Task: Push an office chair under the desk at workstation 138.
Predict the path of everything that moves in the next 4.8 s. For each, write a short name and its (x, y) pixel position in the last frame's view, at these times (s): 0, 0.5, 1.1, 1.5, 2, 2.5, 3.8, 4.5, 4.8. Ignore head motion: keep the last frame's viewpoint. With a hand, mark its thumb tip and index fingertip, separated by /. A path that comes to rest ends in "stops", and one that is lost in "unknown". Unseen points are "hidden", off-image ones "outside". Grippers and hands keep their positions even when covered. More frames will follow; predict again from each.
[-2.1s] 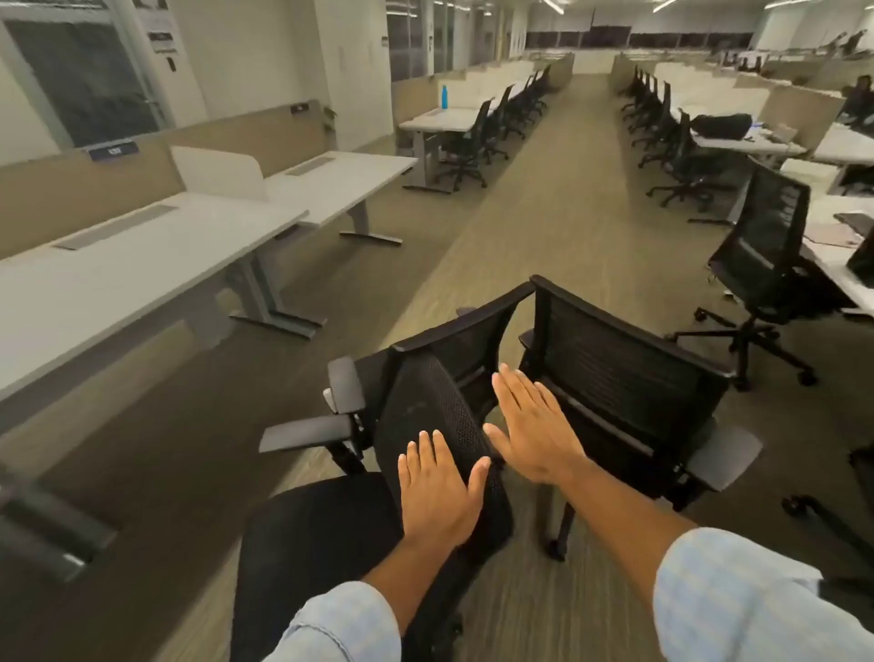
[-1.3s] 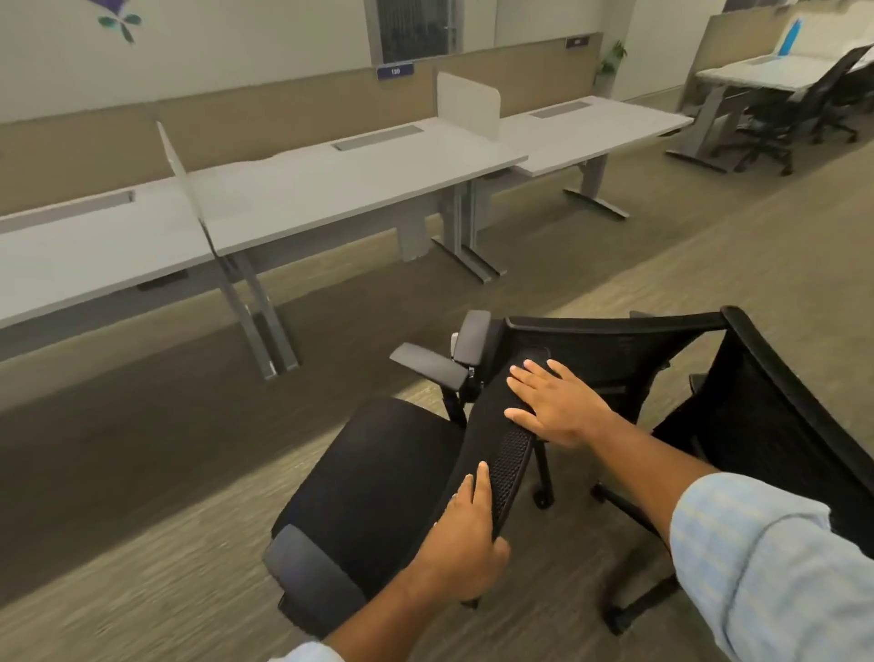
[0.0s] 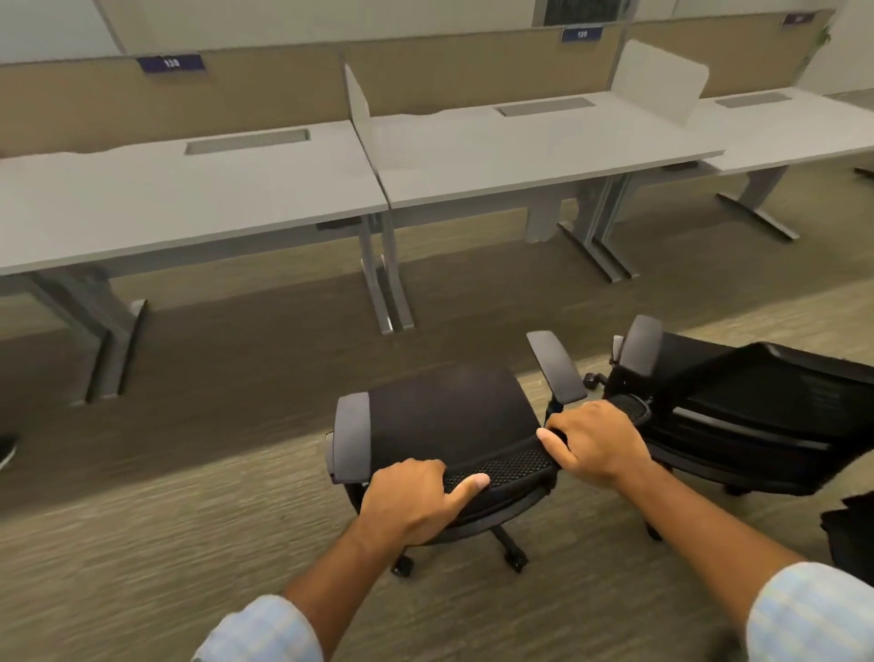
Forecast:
black mesh office chair: (457, 457) (348, 417) (272, 343) (232, 322) (166, 296) (140, 281) (154, 278) (149, 286) (148, 284)
left hand: (482, 477)/(430, 491) (334, 409)/(297, 444) (214, 328)/(192, 364) (165, 297)/(158, 328) (88, 258)/(90, 286) (68, 235)/(54, 260) (80, 232)/(69, 248) (66, 229)/(56, 248) (86, 240)/(82, 234)
right hand: (534, 424)/(560, 441) (410, 373)/(439, 389) (290, 300)/(331, 314) (242, 275)/(281, 289) (173, 251)/(207, 267) (158, 226)/(185, 242) (160, 217)/(184, 231) (147, 217)/(178, 226) (143, 233)/(171, 213)

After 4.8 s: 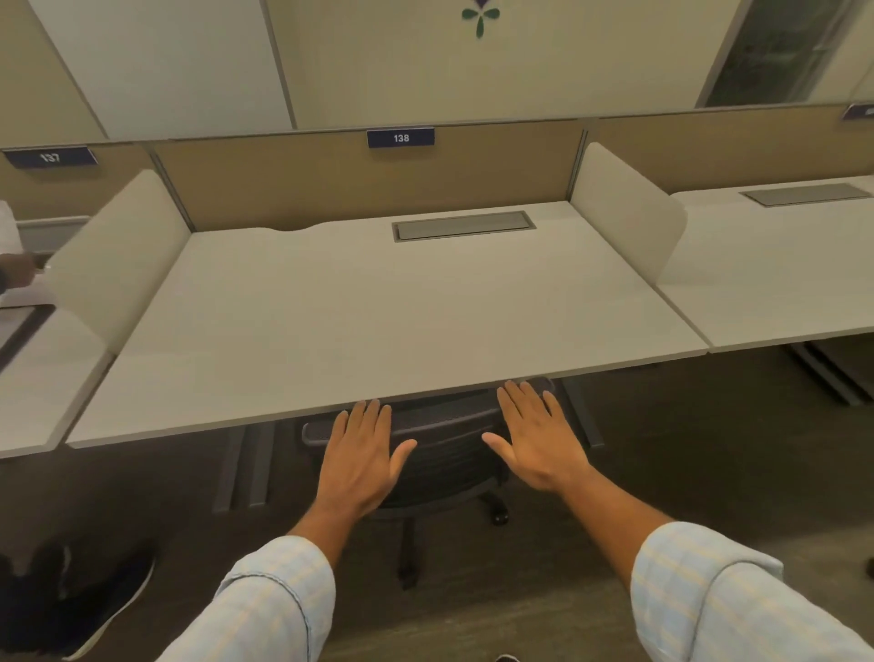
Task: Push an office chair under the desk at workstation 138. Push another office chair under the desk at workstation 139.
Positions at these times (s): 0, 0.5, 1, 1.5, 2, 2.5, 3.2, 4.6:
left hand: (410, 441)/(384, 413) (526, 498)/(495, 442) (854, 637)/(781, 542) outside outside outside outside outside
right hand: (488, 434)/(506, 389) (597, 502)/(624, 452) outside outside unknown

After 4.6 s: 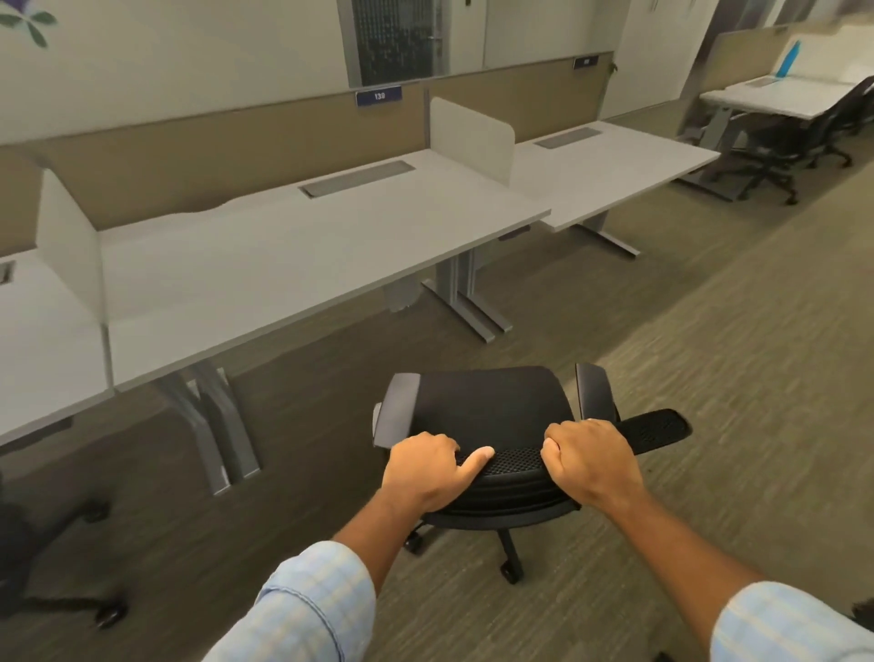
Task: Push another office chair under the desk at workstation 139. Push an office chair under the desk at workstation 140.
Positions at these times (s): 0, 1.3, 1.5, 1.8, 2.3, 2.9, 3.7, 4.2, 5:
black mesh office chair: (498, 457) (334, 370) (323, 360) (308, 355) (284, 337) (258, 328) (224, 318) (224, 318) hidden
left hand: (489, 447)/(443, 473) (287, 338)/(277, 365) (266, 332)/(261, 355) (245, 325)/(242, 348) (222, 316)/(218, 344) (212, 318)/(207, 344) (256, 315)/(245, 290) (367, 333)/(364, 298) (765, 504)/(742, 430)
right hand: (550, 434)/(560, 451) (369, 298)/(392, 313) (349, 293)/(372, 308) (327, 288)/(350, 301) (307, 280)/(327, 293) (303, 281)/(320, 296) (307, 305)/(334, 275) (413, 339)/(456, 319) (829, 530)/outside

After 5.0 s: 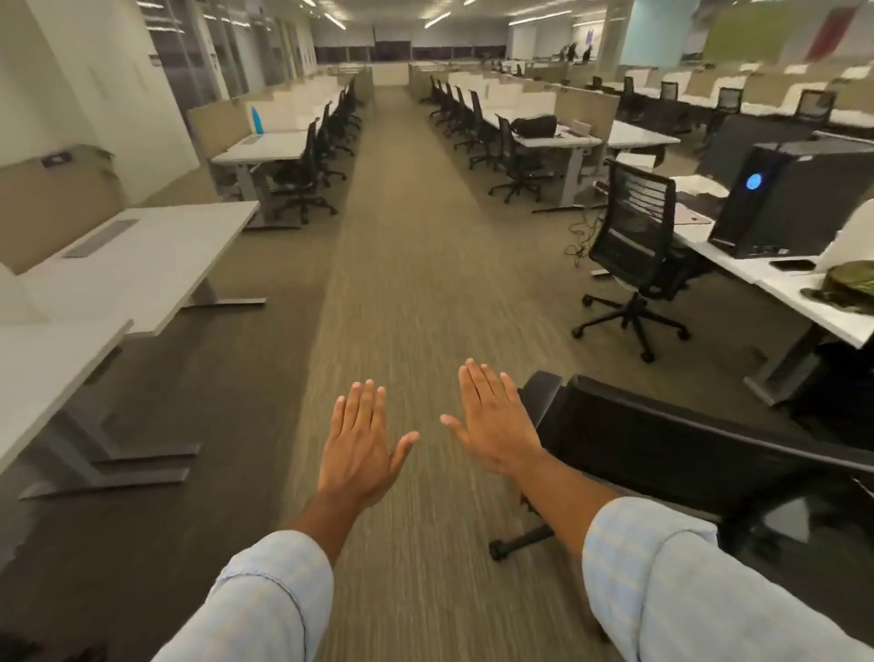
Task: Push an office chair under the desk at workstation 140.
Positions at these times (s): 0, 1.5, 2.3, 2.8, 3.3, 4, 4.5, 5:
black mesh office chair: (696, 471) (659, 423) (542, 350) (491, 320) (445, 285) (376, 258) (315, 240) (282, 231)
left hand: (420, 430)/(383, 394) (619, 376)/(572, 386) (530, 320)/(497, 336) (471, 298)/(444, 317) (418, 270)/(398, 296) (345, 248)/(332, 271) (296, 232)/(286, 256) (262, 221)/(254, 244)
right hand: (451, 413)/(472, 366) (730, 393)/(736, 427) (614, 329)/(619, 353) (543, 296)/(550, 315) (478, 262)/(487, 279) (398, 234)/(408, 248) (345, 220)/(354, 230) (303, 206)/(310, 216)

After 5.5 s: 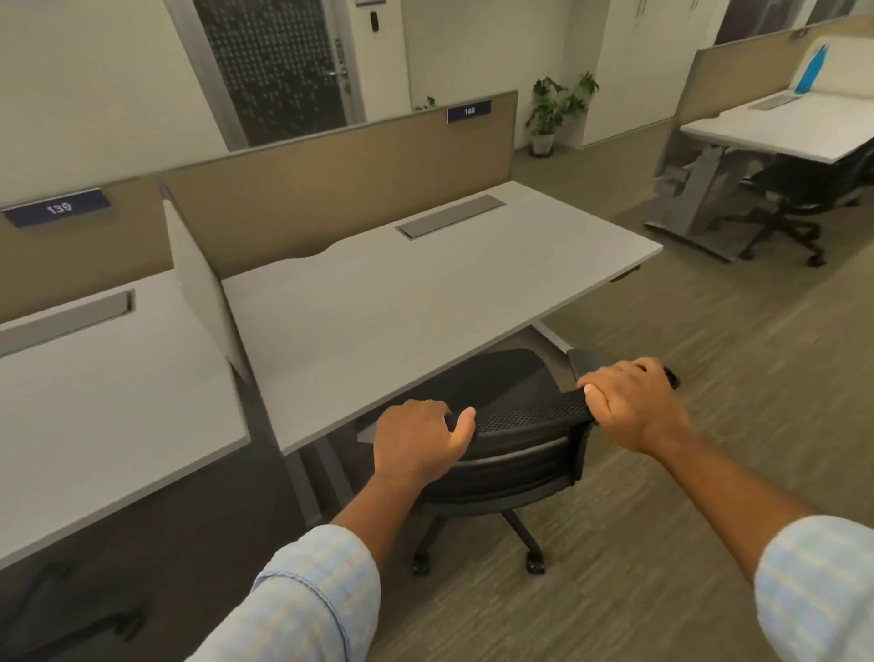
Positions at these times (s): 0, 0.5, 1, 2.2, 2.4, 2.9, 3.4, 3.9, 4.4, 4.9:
black mesh office chair: (498, 444) (507, 388) (508, 369) (535, 342) (537, 335) (536, 317) (537, 322) (530, 332) (508, 365) (508, 365)
left hand: (470, 406)/(444, 438) (490, 352)/(466, 390) (493, 336)/(474, 373) (515, 305)/(495, 340) (515, 298)/(498, 331) (511, 286)/(497, 317) (506, 288)/(492, 319) (501, 298)/(469, 310) (402, 365)/(360, 332) (155, 495)/(98, 458)
right hand: (597, 382)/(596, 397) (593, 317)/(586, 317) (585, 300)/(578, 303) (588, 275)/(601, 291) (584, 269)/(597, 286) (577, 260)/(588, 276) (571, 258)/(584, 273) (536, 280)/(534, 277) (438, 347)/(440, 304) (226, 442)/(225, 379)

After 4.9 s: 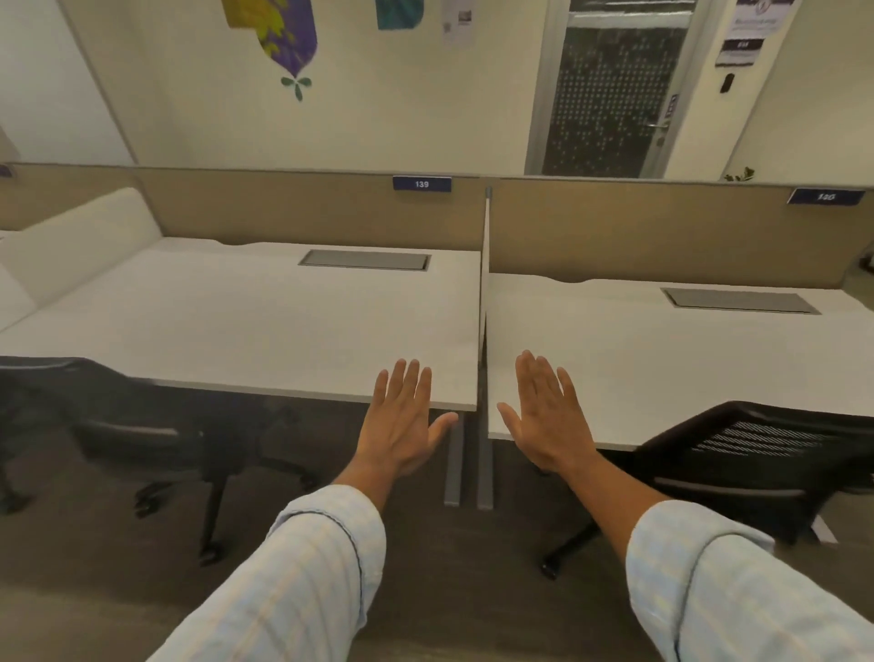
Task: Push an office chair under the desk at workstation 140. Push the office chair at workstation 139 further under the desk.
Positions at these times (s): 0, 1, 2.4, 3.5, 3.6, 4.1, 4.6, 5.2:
black mesh office chair: (143, 430) (143, 430) (143, 430) (143, 430) (143, 430) (132, 435) (138, 447) (159, 461)
left hand: (448, 412)/(420, 365) (217, 333)/(209, 302) outside outside outside outside outside outside
right hand: (495, 403)/(517, 355) (256, 339)/(276, 305) (13, 351)/(37, 309) outside/(24, 322) outside/(29, 326) outside/(40, 378) (16, 373)/(37, 399) (59, 393)/(74, 422)

